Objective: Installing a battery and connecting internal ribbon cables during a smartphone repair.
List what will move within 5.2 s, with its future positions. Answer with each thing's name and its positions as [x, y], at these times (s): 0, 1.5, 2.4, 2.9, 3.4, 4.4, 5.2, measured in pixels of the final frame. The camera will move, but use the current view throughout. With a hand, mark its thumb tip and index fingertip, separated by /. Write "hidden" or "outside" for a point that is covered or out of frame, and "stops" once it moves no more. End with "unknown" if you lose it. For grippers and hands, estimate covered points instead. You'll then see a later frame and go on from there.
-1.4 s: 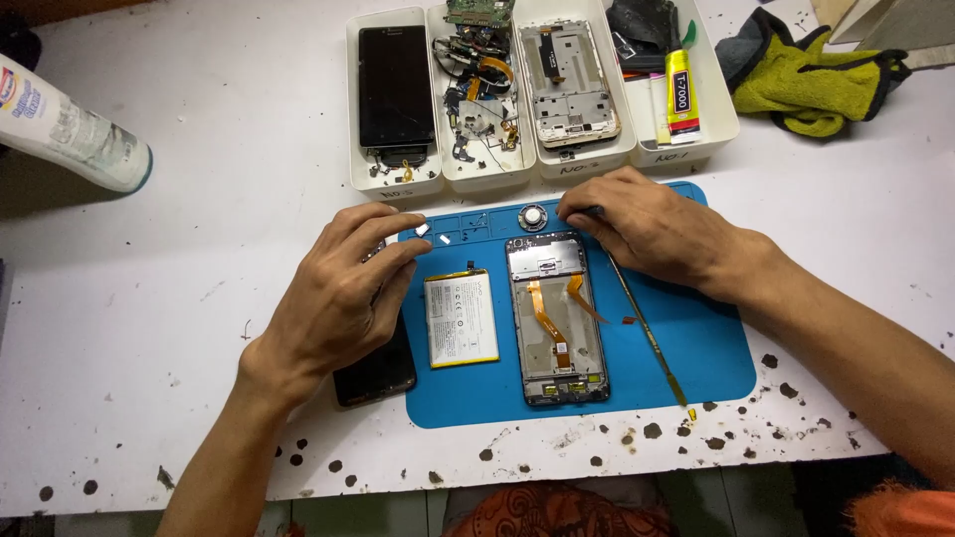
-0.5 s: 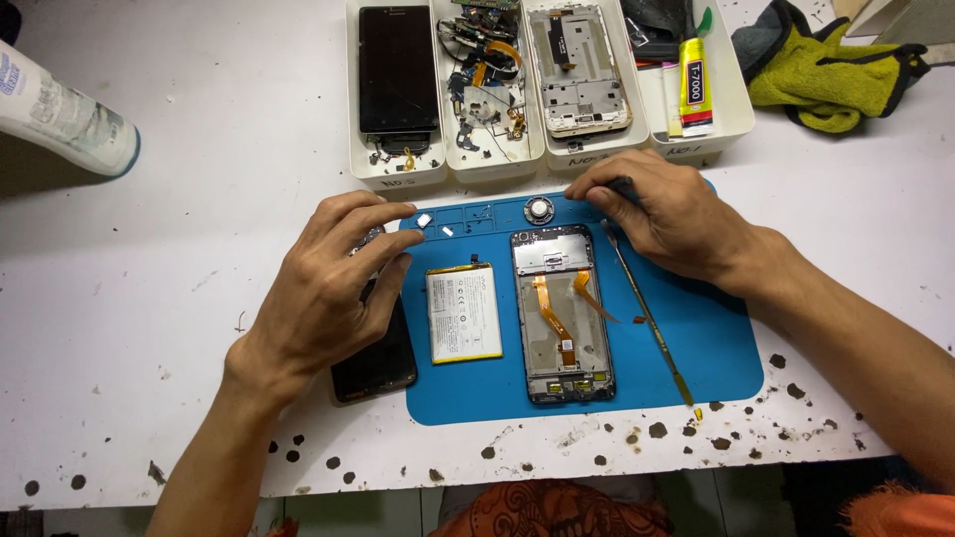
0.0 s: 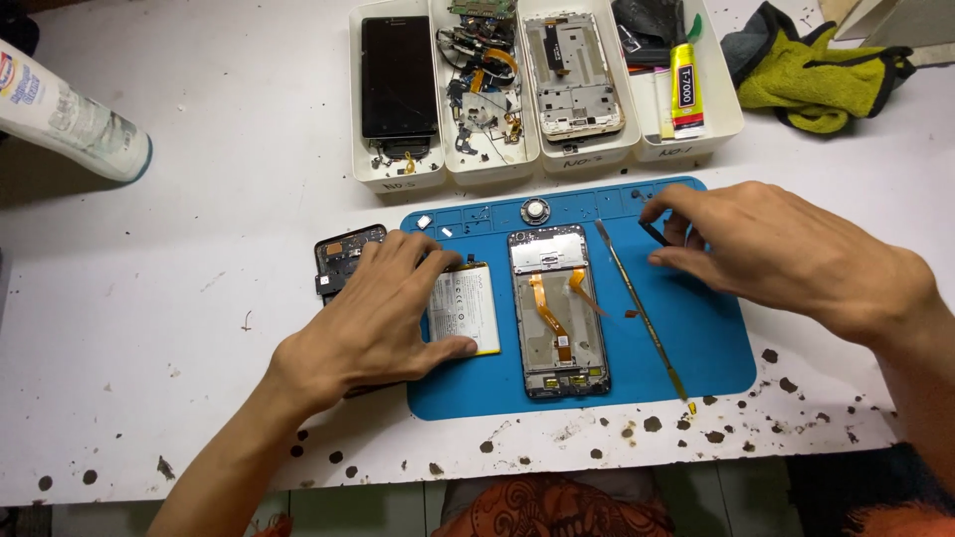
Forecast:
white phone battery with yellow edges: [464, 310] [562, 324] stops
small black screwdriver: [657, 234] hidden hidden [661, 280] stops
left hand: [472, 352]/[460, 261] [555, 312]/[547, 274] [552, 309]/[544, 269] [542, 347]/[541, 255] [548, 345]/[540, 248] [540, 374]/[546, 270] [546, 370]/[532, 309]
right hand: [658, 266]/[651, 223] [590, 383]/[584, 308] [590, 385]/[592, 308] [580, 377]/[587, 280] [575, 378]/[578, 265] [618, 385]/[599, 364] [610, 385]/[609, 369]

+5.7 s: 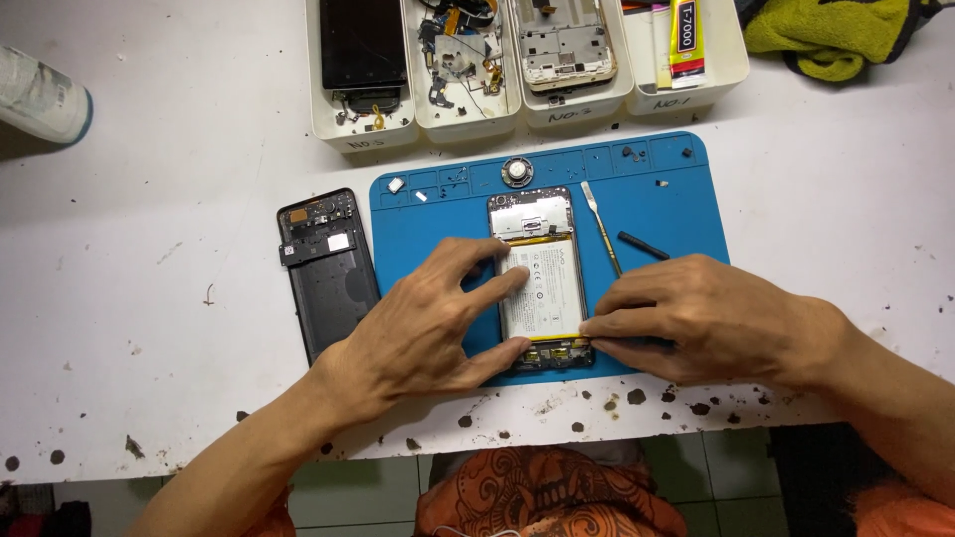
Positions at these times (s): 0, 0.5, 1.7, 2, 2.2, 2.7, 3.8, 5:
left hand: [524, 344]/[522, 274] [526, 346]/[523, 271] [549, 339]/[545, 282] [548, 347]/[550, 286] [550, 345]/[550, 284] [551, 342]/[553, 291] stops
right hand: [603, 353]/[577, 332] [600, 330]/[578, 296] [591, 340]/[592, 337] [582, 342]/[584, 325] [584, 316]/[565, 288] [573, 311]/[558, 284] [571, 231]/[559, 227] [555, 247]/[556, 234]

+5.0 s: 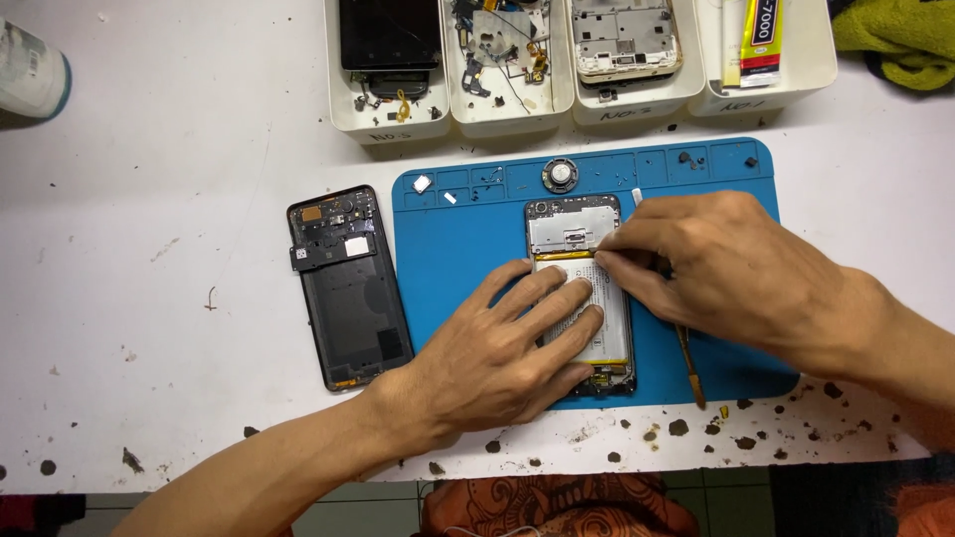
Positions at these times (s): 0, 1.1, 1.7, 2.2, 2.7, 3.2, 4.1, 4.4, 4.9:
left hand: [594, 366]/[595, 315] [595, 368]/[595, 316] [572, 252]/[605, 190] [572, 234]/[593, 211] [568, 234]/[577, 227] [562, 229]/[569, 231] [567, 232]/[578, 224] [570, 231]/[551, 240] [585, 247]/[557, 232]
right hand: [602, 265]/[602, 249] [606, 268]/[614, 252] [654, 263]/[643, 223] [626, 275]/[628, 246] [610, 272]/[612, 247] [619, 272]/[637, 258] [611, 268]/[605, 246] [628, 284]/[605, 261] [614, 291]/[599, 256]

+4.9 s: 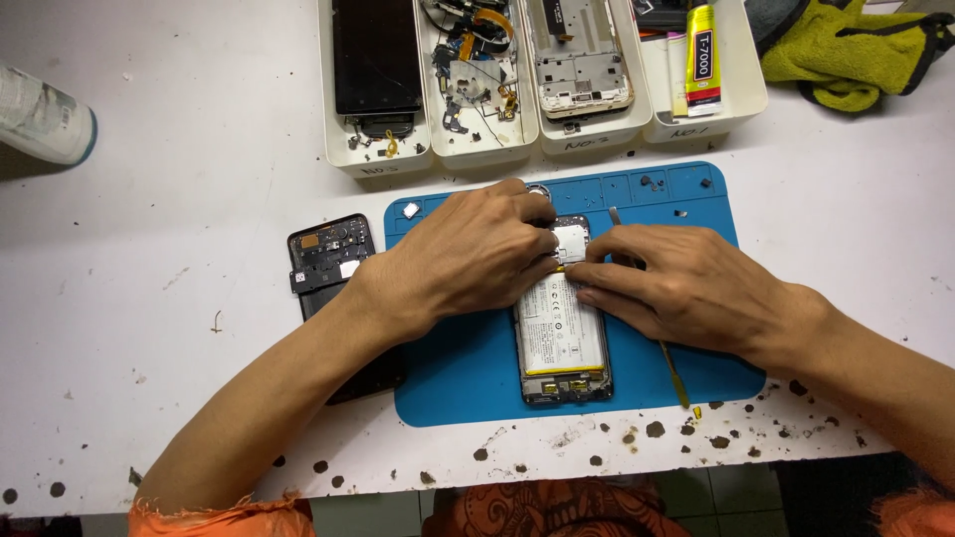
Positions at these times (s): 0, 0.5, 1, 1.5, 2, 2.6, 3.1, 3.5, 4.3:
left hand: [556, 262]/[532, 251] [534, 260]/[567, 254] [546, 263]/[534, 255] [523, 282]/[546, 253] [541, 279]/[554, 250] [545, 278]/[557, 235] [554, 250]/[540, 245] [536, 240]/[523, 258] [544, 243]/[530, 255]
right hand: [583, 302]/[567, 270] [598, 288]/[568, 259] [588, 283]/[573, 260] [599, 292]/[564, 257] [607, 291]/[571, 261] [579, 282]/[573, 260] [588, 296]/[569, 268] [591, 295]/[571, 263] [616, 299]/[574, 259]

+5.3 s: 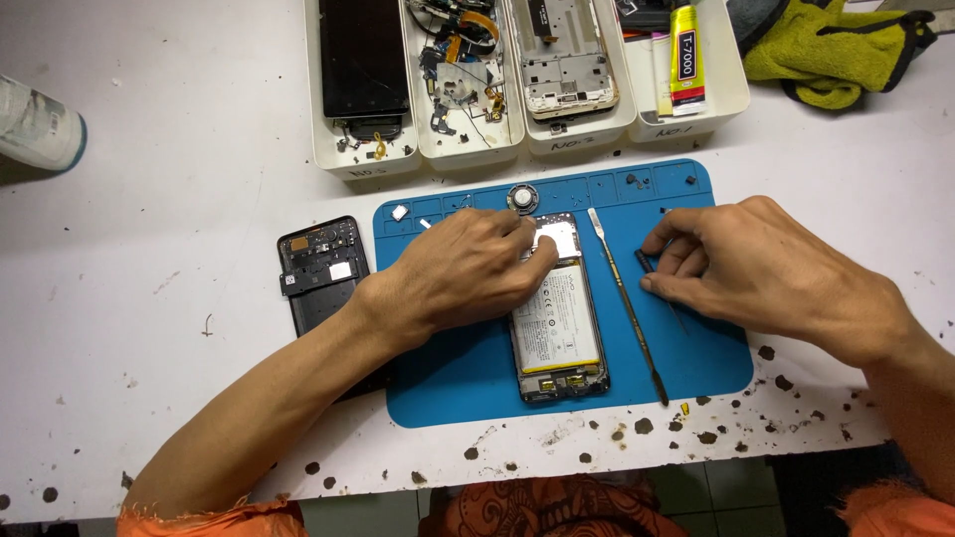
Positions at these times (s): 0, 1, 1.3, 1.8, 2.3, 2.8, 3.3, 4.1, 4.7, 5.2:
gold metal spudger: [628, 306] [626, 307] [656, 283] [662, 255] [714, 307] [676, 346] [657, 356] [642, 359] [650, 366] [655, 362]
left hand: [536, 254]/[525, 255] [539, 265]/[528, 236] [531, 256]/[530, 240] [539, 266]/[536, 231] [548, 255]/[545, 235] [545, 251]/[522, 255] [543, 245]/[519, 255] [538, 247]/[523, 249] [537, 250]/[535, 238] [534, 250]/[526, 251]
right hand: [653, 292]/[648, 255] [628, 346]/[655, 361] [675, 320]/[692, 306] [619, 268]/[621, 243] [634, 302]/[620, 281] [631, 324]/[603, 300] [613, 330]/[593, 308] [606, 326]/[582, 306] [611, 329]/[589, 311] [613, 335]/[592, 311]

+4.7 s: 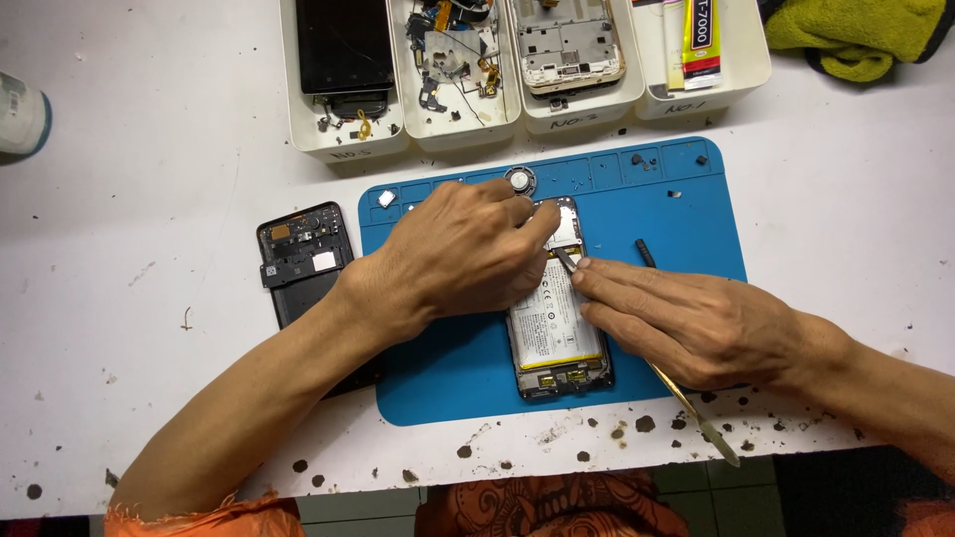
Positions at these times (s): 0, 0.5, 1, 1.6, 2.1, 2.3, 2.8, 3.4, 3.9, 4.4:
gold metal spudger: [651, 362] [656, 358] [654, 355] [681, 344] [657, 355] stops
left hand: [531, 237]/[529, 224] [527, 237]/[519, 238] stops
right hand: [609, 322]/[586, 303] [612, 329]/[589, 304] [610, 322]/[587, 298] [634, 326]/[603, 300] [615, 320]/[589, 305] [615, 317]/[587, 303] [618, 330]/[592, 309] stops

